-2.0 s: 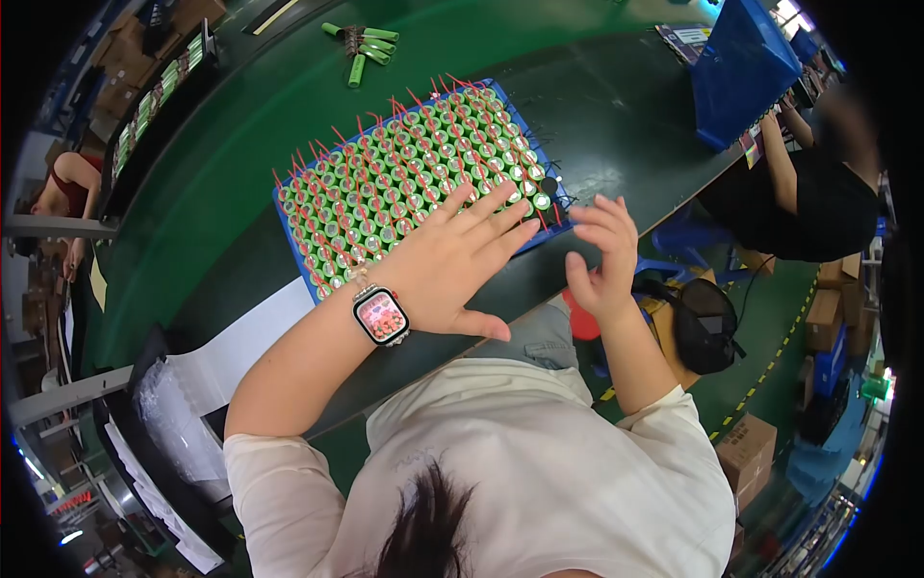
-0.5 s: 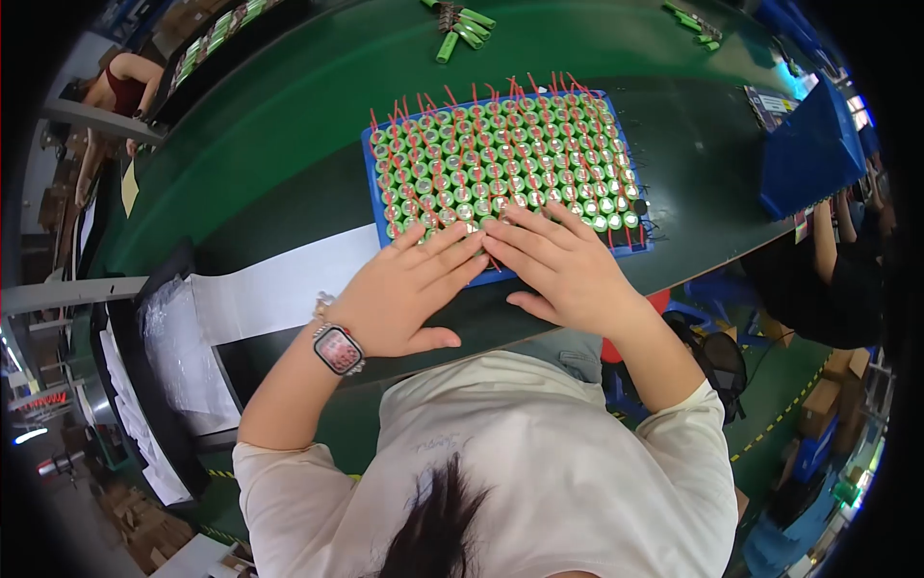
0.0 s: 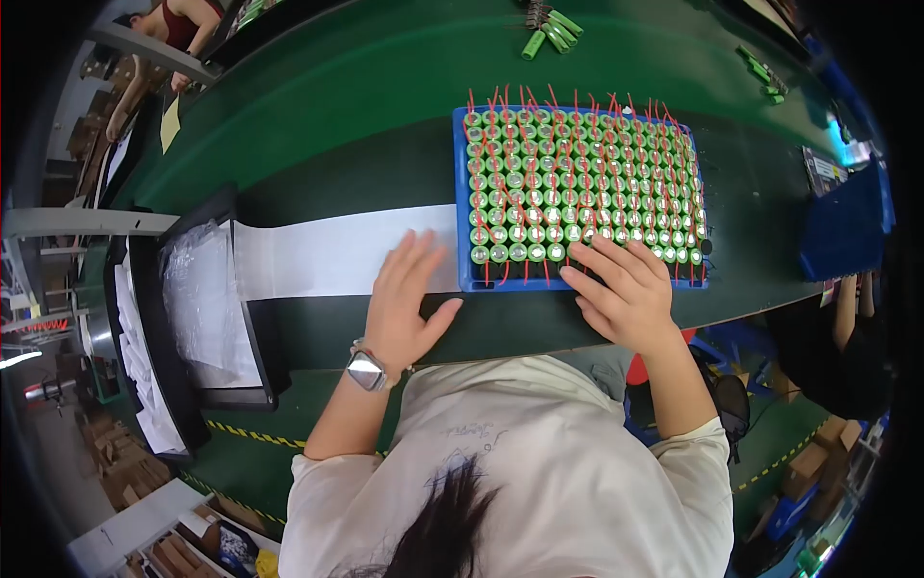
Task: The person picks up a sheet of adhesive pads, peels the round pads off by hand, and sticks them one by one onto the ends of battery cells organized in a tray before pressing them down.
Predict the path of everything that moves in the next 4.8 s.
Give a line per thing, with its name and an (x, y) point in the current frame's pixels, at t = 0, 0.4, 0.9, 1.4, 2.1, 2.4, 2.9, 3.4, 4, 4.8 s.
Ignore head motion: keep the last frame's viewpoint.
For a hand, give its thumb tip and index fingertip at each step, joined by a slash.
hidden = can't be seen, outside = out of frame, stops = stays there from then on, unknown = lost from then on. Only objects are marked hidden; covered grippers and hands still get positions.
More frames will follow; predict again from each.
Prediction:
long white sheet of black adhesive pads: (344, 254) (337, 255) (403, 232) (410, 235) (404, 218) (401, 211) (401, 210) (405, 212) (400, 214) (398, 239)
round black adhesive pad: hidden hidden hidden (475, 226) (484, 220) (474, 250) stops
left hand: (459, 315)/(455, 260) (426, 268)/(420, 242) (384, 220)/(394, 202) (419, 195)/(430, 187) (400, 177)/(409, 168) (392, 173)/(401, 166) (394, 171)/(404, 163) (401, 172)/(411, 167) (393, 177)/(403, 173) (429, 200)/(412, 217)
right hand: (587, 295)/(566, 273) (590, 294)/(571, 274) (572, 285)/(555, 244) (499, 245)/(477, 224) (497, 225)/(487, 215) (489, 245)/(477, 239) (490, 251)/(478, 245) (491, 253)/(479, 246) (495, 229)/(497, 217) (477, 233)/(469, 217)

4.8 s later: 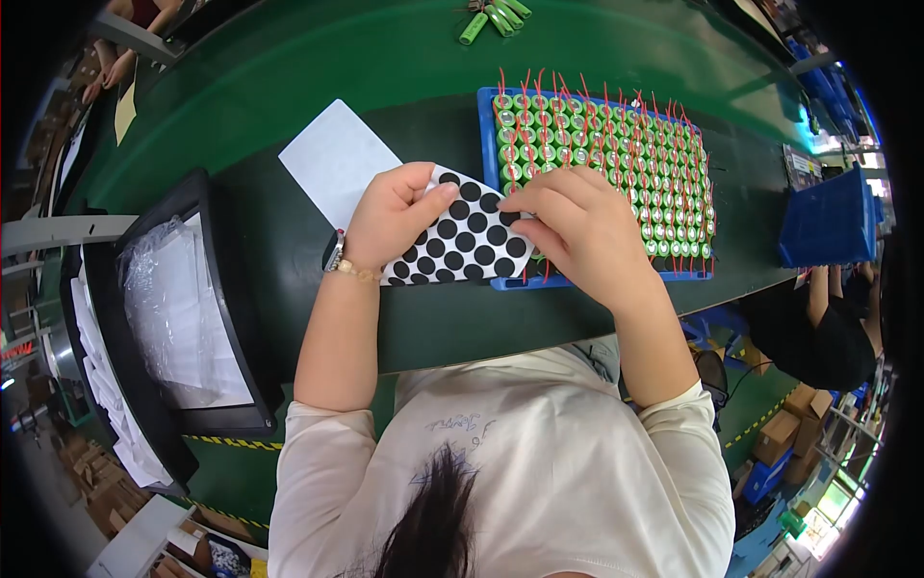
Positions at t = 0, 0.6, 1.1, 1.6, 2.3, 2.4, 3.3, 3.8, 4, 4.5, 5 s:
long white sheet of black adhesive pads: (436, 236) (442, 236) (435, 218) (439, 217) (442, 229) (443, 236) (447, 246) (449, 244) (449, 234) (447, 218) (448, 222)
round black adhesive pad: (510, 217) (513, 221) (539, 240) (534, 248) hidden hidden hidden hidden hidden (538, 249) (538, 249)
round black adhesive pad: hidden hidden hidden hidden hidden hidden (497, 230) (498, 234) (541, 213) (556, 246) (556, 246)
left hand: (453, 189)/(433, 207) (463, 193)/(453, 208) (437, 175)/(444, 181) (443, 174)/(447, 179) (446, 179)/(447, 197) (445, 184)/(445, 204) (462, 195)/(462, 215) (465, 193)/(472, 206) (455, 189)/(463, 198) (438, 171)/(451, 175) (441, 173)/(454, 178)
right hand: (522, 228)/(518, 212) (521, 231)/(527, 209) (553, 242)/(557, 232) (543, 246)/(546, 238) (529, 228)/(537, 205) (503, 228)/(495, 194) (509, 234)/(513, 227) (512, 238)/(512, 230) (552, 222)/(556, 210) (569, 246)/(570, 238) (564, 245)/(566, 238)

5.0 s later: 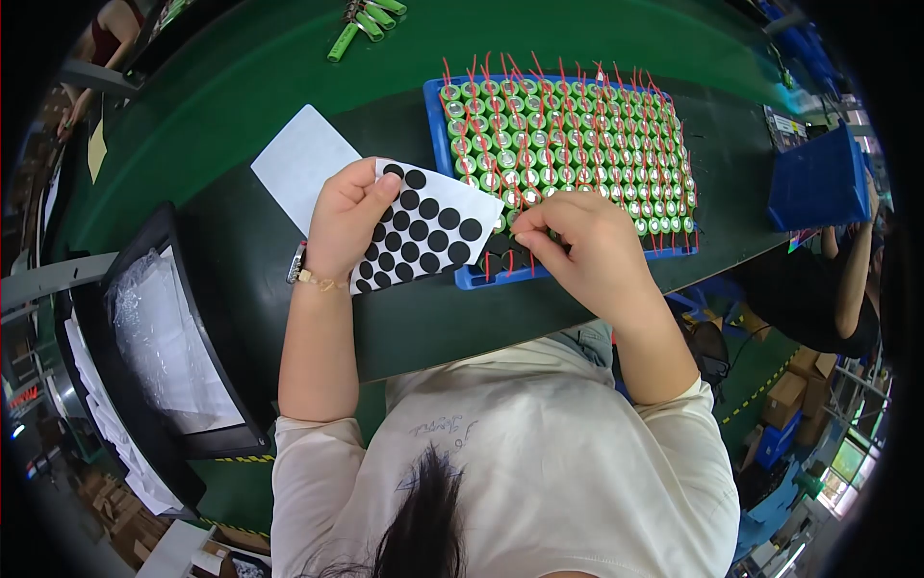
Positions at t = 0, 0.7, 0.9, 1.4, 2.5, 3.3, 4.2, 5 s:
long white sheet of black adhesive pads: (406, 225) (412, 260) (411, 261) (417, 259) (416, 239) (417, 250) (429, 278) (421, 250)
round black adhesive pad: hidden (444, 220) (446, 220) (459, 236) (538, 237) stops
round black adhesive pad: hidden hidden hidden hidden hidden hidden (448, 227) (561, 232)
left hand: (393, 177)/(407, 180) (418, 200)/(418, 230) (418, 203)/(414, 233) (422, 202)/(414, 234) (408, 181)/(408, 204) (410, 194)/(416, 215) (443, 242)/(433, 250) (409, 192)/(407, 216)
right hand: (526, 237)/(528, 229) (459, 234)/(446, 211) (456, 232)/(453, 209) (469, 241)/(474, 233) (549, 234)/(548, 228) (549, 235)/(548, 209) (470, 235)/(462, 223) (579, 228)/(574, 222)

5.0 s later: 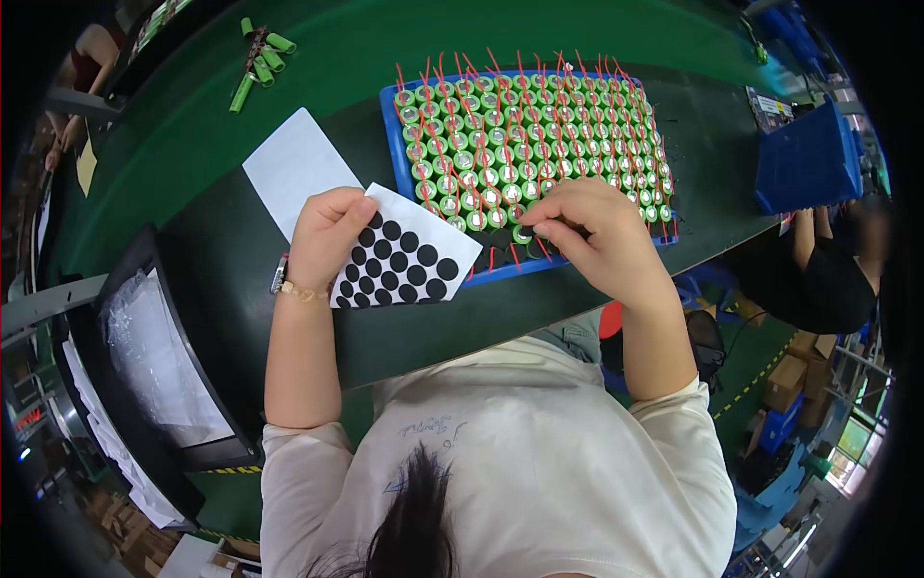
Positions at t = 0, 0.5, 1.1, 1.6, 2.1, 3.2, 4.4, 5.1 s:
long white sheet of black adhesive pads: (387, 257) (385, 253) (388, 255) (354, 304) (376, 361) (406, 368) (403, 307) (456, 318)
round black adhesive pad: hidden hidden hidden hidden hidden hidden (467, 333) (567, 229)
left hand: (371, 201)/(371, 225) (368, 197)/(366, 223) (366, 197)/(378, 205) (335, 300)/(337, 253) (402, 406)/(375, 364) (392, 398)/(376, 390) (430, 350)/(432, 332) (456, 306)/(459, 291)
right hand: (542, 225)/(535, 219) (533, 232)/(526, 225) (533, 226)/(522, 204) (439, 305)/(417, 270) (447, 368)/(416, 342) (466, 374)/(476, 363) (472, 357)/(476, 327) (571, 239)/(575, 221)

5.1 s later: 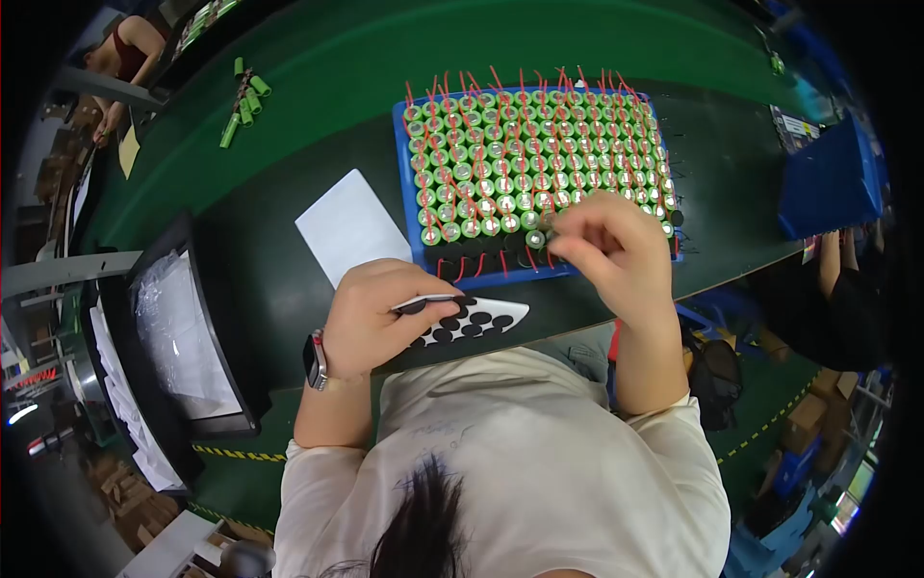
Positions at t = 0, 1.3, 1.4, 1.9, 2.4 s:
long white sheet of black adhesive pads: (440, 315) (366, 286) (364, 288) (365, 290) (373, 301)
round black adhesive pad: hidden (540, 220) (542, 219) (568, 219) (558, 235)
left hand: (442, 304)/(444, 290) (504, 302)/(507, 286) (504, 304)/(508, 288) (515, 312)/(517, 295) (519, 306)/(519, 292)
right hand: (554, 247)/(556, 229) (548, 234)/(552, 215) (548, 231)/(555, 216) (574, 226)/(580, 216) (570, 230)/(575, 223)

